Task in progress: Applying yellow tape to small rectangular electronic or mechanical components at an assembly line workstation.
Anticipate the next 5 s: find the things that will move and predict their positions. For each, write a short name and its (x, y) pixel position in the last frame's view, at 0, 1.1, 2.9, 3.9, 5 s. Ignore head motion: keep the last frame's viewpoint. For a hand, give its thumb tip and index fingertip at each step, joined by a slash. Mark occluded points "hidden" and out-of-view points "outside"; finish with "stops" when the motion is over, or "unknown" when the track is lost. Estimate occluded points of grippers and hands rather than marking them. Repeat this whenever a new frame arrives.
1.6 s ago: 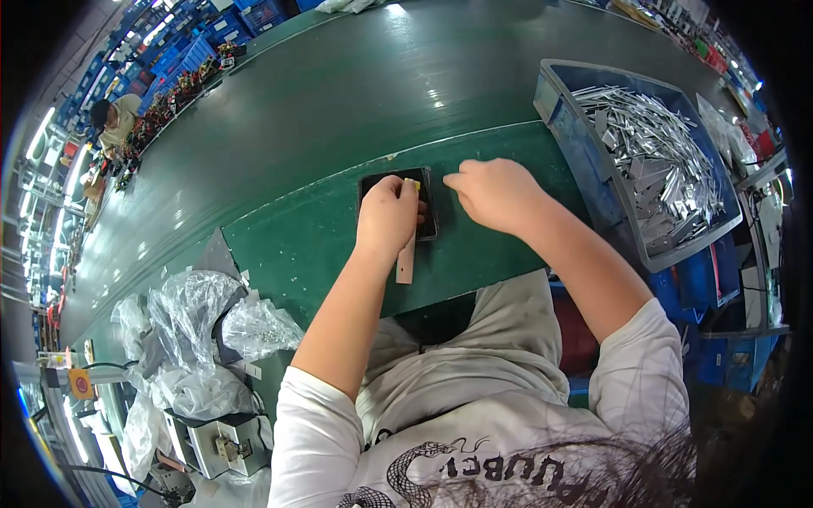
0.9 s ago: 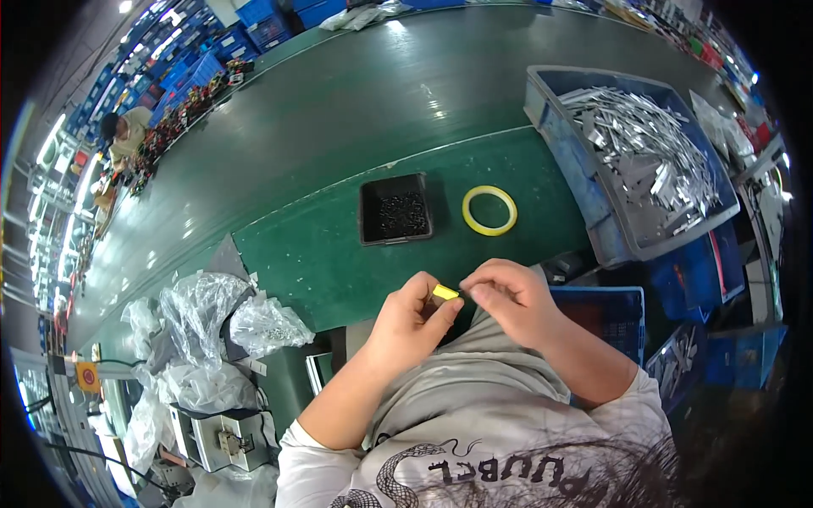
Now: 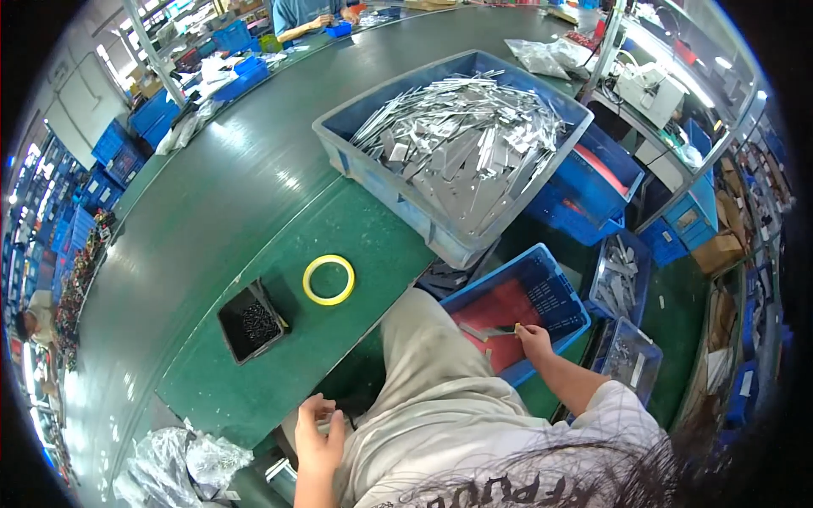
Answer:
yellow tape roll: (328, 279) (328, 279) (331, 352) (345, 402) (351, 389)
flat silver metal strip: hidden hidden (307, 417) (332, 439) (333, 434)
left hand: (337, 417)/(320, 396) (342, 430)/(330, 415) (328, 409)/(322, 402) (358, 435)/(357, 421) (344, 433)/(350, 416)
right hand: (515, 324)/(514, 333) (470, 173)/(459, 157) (364, 360)/(353, 360) (380, 405)/(366, 405) (370, 406)/(358, 403)

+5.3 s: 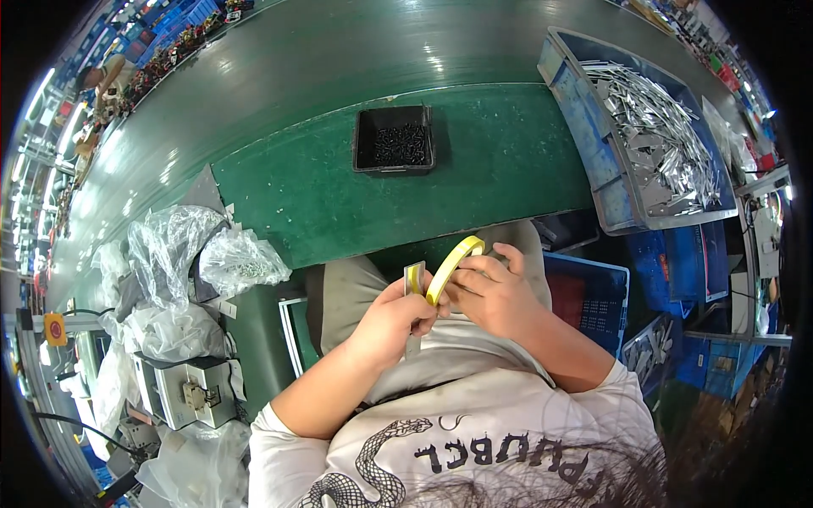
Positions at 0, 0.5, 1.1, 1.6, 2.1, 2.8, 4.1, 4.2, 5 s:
yellow tape roll: (456, 269) (459, 266) (466, 266) (463, 271) (461, 269) (469, 302) (478, 284) stops
flat silver metal strip: (414, 300) (410, 299) (422, 321) (430, 316) (417, 314) (408, 293) (432, 285) stops
left hand: (430, 306)/(436, 295) (431, 311)/(443, 292) (434, 301)/(440, 281) (425, 302)/(432, 288) (431, 308)/(430, 301) (436, 308)/(433, 309) (437, 297)/(438, 286) (439, 297)/(439, 286) (440, 297)/(443, 280)
right hand: (455, 295)/(446, 287) (458, 298)/(449, 288) (463, 305)/(457, 292) (463, 306)/(455, 295) (462, 313)/(465, 298) (458, 309)/(446, 299) (455, 290)/(455, 282) stops

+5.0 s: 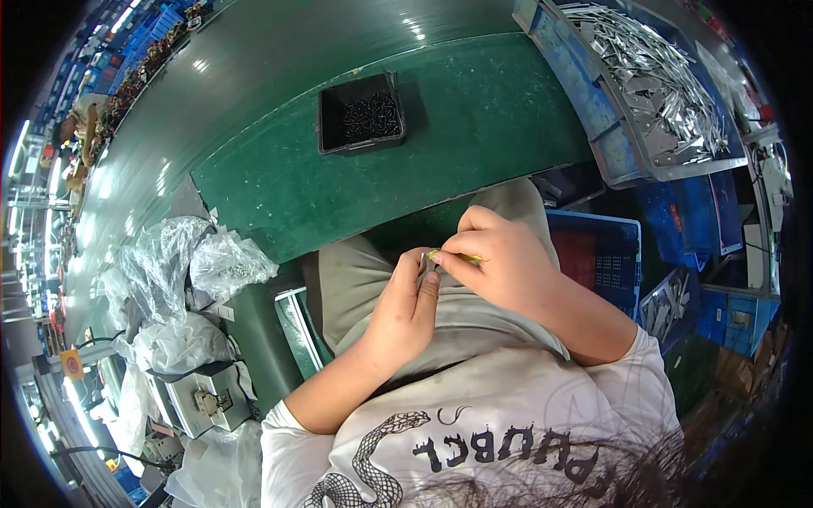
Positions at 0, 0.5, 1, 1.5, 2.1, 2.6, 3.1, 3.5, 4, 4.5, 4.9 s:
yellow tape roll: (469, 258) (467, 265) (460, 266) (439, 265) (459, 259) (467, 249) (464, 253) (469, 252) (469, 255) (470, 256) (471, 246)
flat silver metal strip: (424, 267) (422, 267) (422, 268) (416, 269) (419, 282) (421, 270) (419, 272) (425, 272) (425, 299) (421, 284) (425, 268)
left hand: (431, 275)/(434, 255) (426, 268)/(434, 266) (418, 267)/(431, 274) (410, 258)/(418, 273) (441, 282)/(413, 258) (432, 274)/(436, 256) (425, 279)/(422, 271) (424, 280)/(426, 277) (410, 266)/(419, 276) (438, 287)/(423, 272) (435, 271)/(433, 251)
right hand: (443, 261)/(448, 255) (445, 268)/(450, 260) (444, 274)/(446, 250) (448, 282)/(441, 258) (455, 285)/(435, 269) (459, 284)/(433, 265) (458, 286)/(431, 264) (463, 282)/(438, 265) (466, 287)/(441, 273) (466, 287)/(441, 273) (461, 283)/(434, 269)

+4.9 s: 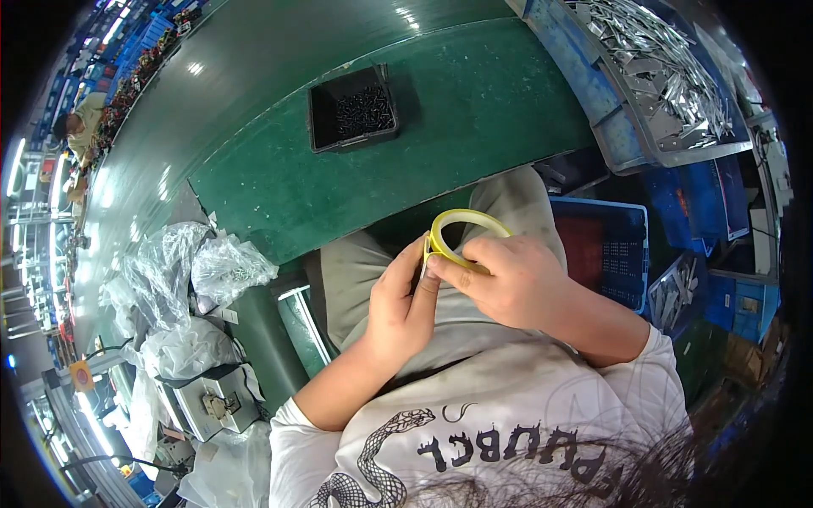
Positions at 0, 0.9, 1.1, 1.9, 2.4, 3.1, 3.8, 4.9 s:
yellow tape roll: (470, 240) (470, 235) (473, 231) (476, 222) (466, 187) (467, 184) (432, 124) (395, 74)
flat silver metal strip: (424, 264) (423, 261) (422, 254) (429, 256) (422, 235) (413, 223) (404, 187) (366, 141)
left hand: (435, 266)/(432, 246) (426, 268)/(421, 258) (424, 259)/(424, 244) (418, 244)/(430, 237) (402, 206)/(421, 203) (400, 207)/(412, 204) (382, 131)/(399, 138) (367, 75)/(373, 93)
right hand: (461, 278)/(433, 265) (469, 272)/(440, 255) (470, 267)/(443, 251) (471, 254)/(441, 237) (457, 223)/(425, 204) (460, 217)/(424, 200) (436, 146)/(406, 132) (412, 84)/(391, 82)

